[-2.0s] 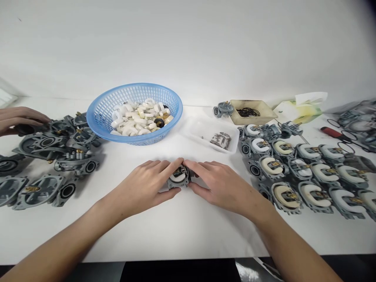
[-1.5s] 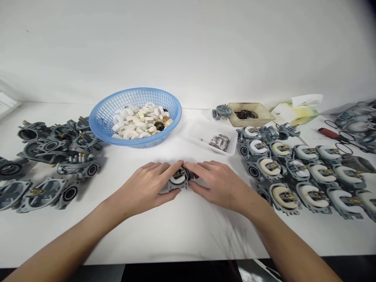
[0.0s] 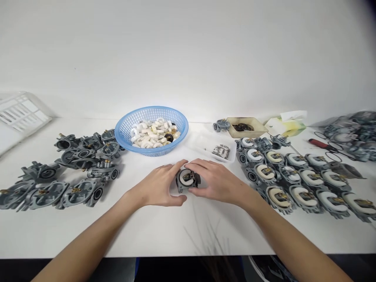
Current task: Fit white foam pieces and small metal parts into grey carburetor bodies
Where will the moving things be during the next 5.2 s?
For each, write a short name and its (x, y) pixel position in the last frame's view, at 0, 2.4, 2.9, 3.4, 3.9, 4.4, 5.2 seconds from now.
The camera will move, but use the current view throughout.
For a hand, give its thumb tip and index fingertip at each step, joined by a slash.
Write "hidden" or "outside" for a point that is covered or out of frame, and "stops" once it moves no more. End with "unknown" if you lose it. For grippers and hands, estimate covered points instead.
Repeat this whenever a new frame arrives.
grey carburetor body with white insert: (187, 179) (304, 146) stops
grey carburetor body: (67, 143) (67, 143) (67, 143) (57, 127) (41, 104) (197, 183) (200, 180)
left hand: (182, 197)/(189, 162) (189, 181)/(187, 172) (119, 142)/(119, 134) unknown

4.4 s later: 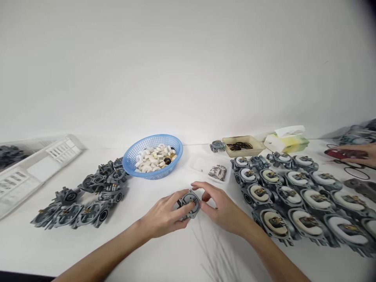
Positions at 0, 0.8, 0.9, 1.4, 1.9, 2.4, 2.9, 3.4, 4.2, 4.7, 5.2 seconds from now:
grey carburetor body: (188, 204) (189, 202) (190, 201) (189, 201) (188, 201) (190, 204) (189, 204) (188, 204) (188, 203) (186, 205) (179, 205)
white C-shaped foam float: hidden hidden hidden hidden hidden hidden hidden hidden (161, 162) (158, 164) (180, 194)
left hand: (185, 214)/(194, 204) (187, 216)/(190, 190) (188, 218)/(190, 189) (185, 215)/(183, 185) (189, 217)/(189, 195) (187, 221)/(187, 199) (186, 222)/(185, 200) (186, 223)/(184, 202) (185, 222)/(183, 201) (183, 220)/(183, 200) (183, 209)/(177, 186)
right hand: (202, 201)/(192, 186) (198, 200)/(190, 191) (196, 206)/(189, 189) (194, 206)/(188, 191) (188, 199)/(187, 184) (159, 160)/(162, 159) (160, 164)/(163, 160) (162, 162)/(165, 158) (158, 165)/(161, 161) (159, 163)/(164, 169) (183, 186)/(185, 195)

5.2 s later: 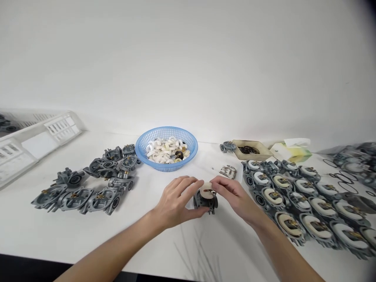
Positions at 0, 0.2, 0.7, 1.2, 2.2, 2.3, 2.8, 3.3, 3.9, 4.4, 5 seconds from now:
grey carburetor body: (206, 201) (209, 201) (209, 200) (208, 200) (206, 201) (205, 200) (205, 200) (205, 200) (206, 201) (211, 215) (210, 215)
white C-shaped foam float: (206, 190) (209, 197) (206, 196) (205, 198) (205, 198) (204, 197) (204, 198) (204, 198) (205, 198) (212, 217) (211, 216)
small metal pin: hidden hidden hidden hidden hidden hidden hidden (223, 171) (215, 183) (207, 195) hidden
left hand: (207, 205)/(204, 182) (211, 206)/(211, 189) (207, 203)/(208, 188) (207, 205)/(208, 190) (209, 206)/(209, 193) (209, 206)/(208, 192) (209, 205)/(208, 192) (208, 205)/(208, 191) (208, 206)/(208, 192) (208, 205)/(210, 200) (210, 211)/(208, 205)
right hand: (212, 182)/(210, 192) (216, 187)/(212, 198) (215, 185)/(210, 188) (213, 187)/(208, 190) (224, 170)/(225, 166) (224, 171)/(224, 168) (226, 175)/(226, 171) (225, 174)/(226, 170) (222, 187)/(222, 188) (214, 200)/(215, 202) (219, 210)/(215, 210)

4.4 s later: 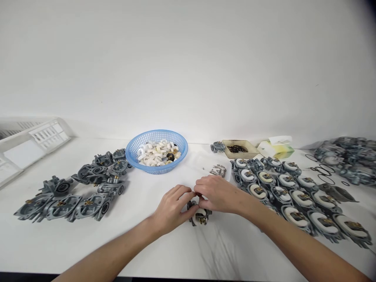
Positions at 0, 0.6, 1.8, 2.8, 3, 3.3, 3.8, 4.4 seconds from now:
grey carburetor body: (199, 213) (198, 213) (194, 207) (182, 172) (176, 171) (180, 187) (197, 208) (195, 211)
white C-shaped foam float: (200, 215) (199, 215) (207, 188) (202, 199) (190, 217) (203, 195) (197, 205) (195, 208)
small metal pin: (196, 195) hidden hidden (188, 193) stops
left hand: (196, 204)/(198, 199) (198, 210)/(197, 204) (191, 217)/(191, 202) (180, 180)/(178, 173) (181, 178)/(172, 175) (185, 194)/(179, 191) (200, 222)/(197, 209) (197, 227)/(198, 205)
right hand: (202, 199)/(203, 200) (206, 208)/(202, 208) (209, 194)/(208, 184) (204, 207)/(200, 194) (195, 230)/(188, 215) (206, 205)/(202, 191) (201, 215)/(196, 198) (201, 217)/(192, 200)

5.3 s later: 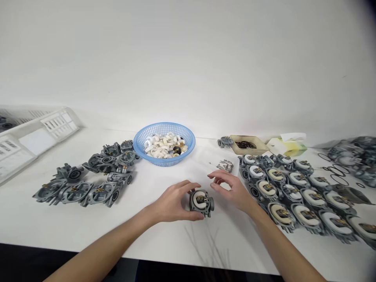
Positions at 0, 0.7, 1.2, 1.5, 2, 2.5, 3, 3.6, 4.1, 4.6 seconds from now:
grey carburetor body: (201, 202) (197, 203) (197, 203) (196, 204) (199, 196) (203, 189) (201, 192) (202, 192) stops
white C-shaped foam float: (200, 200) (196, 201) (196, 200) (195, 202) (199, 194) (201, 187) (199, 191) (200, 191) stops
small metal pin: hidden hidden (192, 177) (201, 190) (205, 188) (208, 180) (205, 184) stops
left hand: (202, 219)/(203, 187) (198, 216)/(202, 191) (198, 217)/(201, 192) (199, 220)/(201, 193) (205, 206)/(202, 183) (207, 201)/(203, 181) (203, 201)/(202, 184) (203, 197)/(204, 185) (203, 197)/(205, 184) (203, 202)/(205, 186)
right hand: (211, 185)/(206, 178) (195, 182)/(195, 185) (196, 179)/(193, 180) (205, 191)/(202, 191) (210, 188)/(207, 187) (211, 177)/(211, 179) (207, 181)/(207, 181) (209, 183)/(209, 182) (209, 183)/(209, 181) (210, 185)/(208, 184)

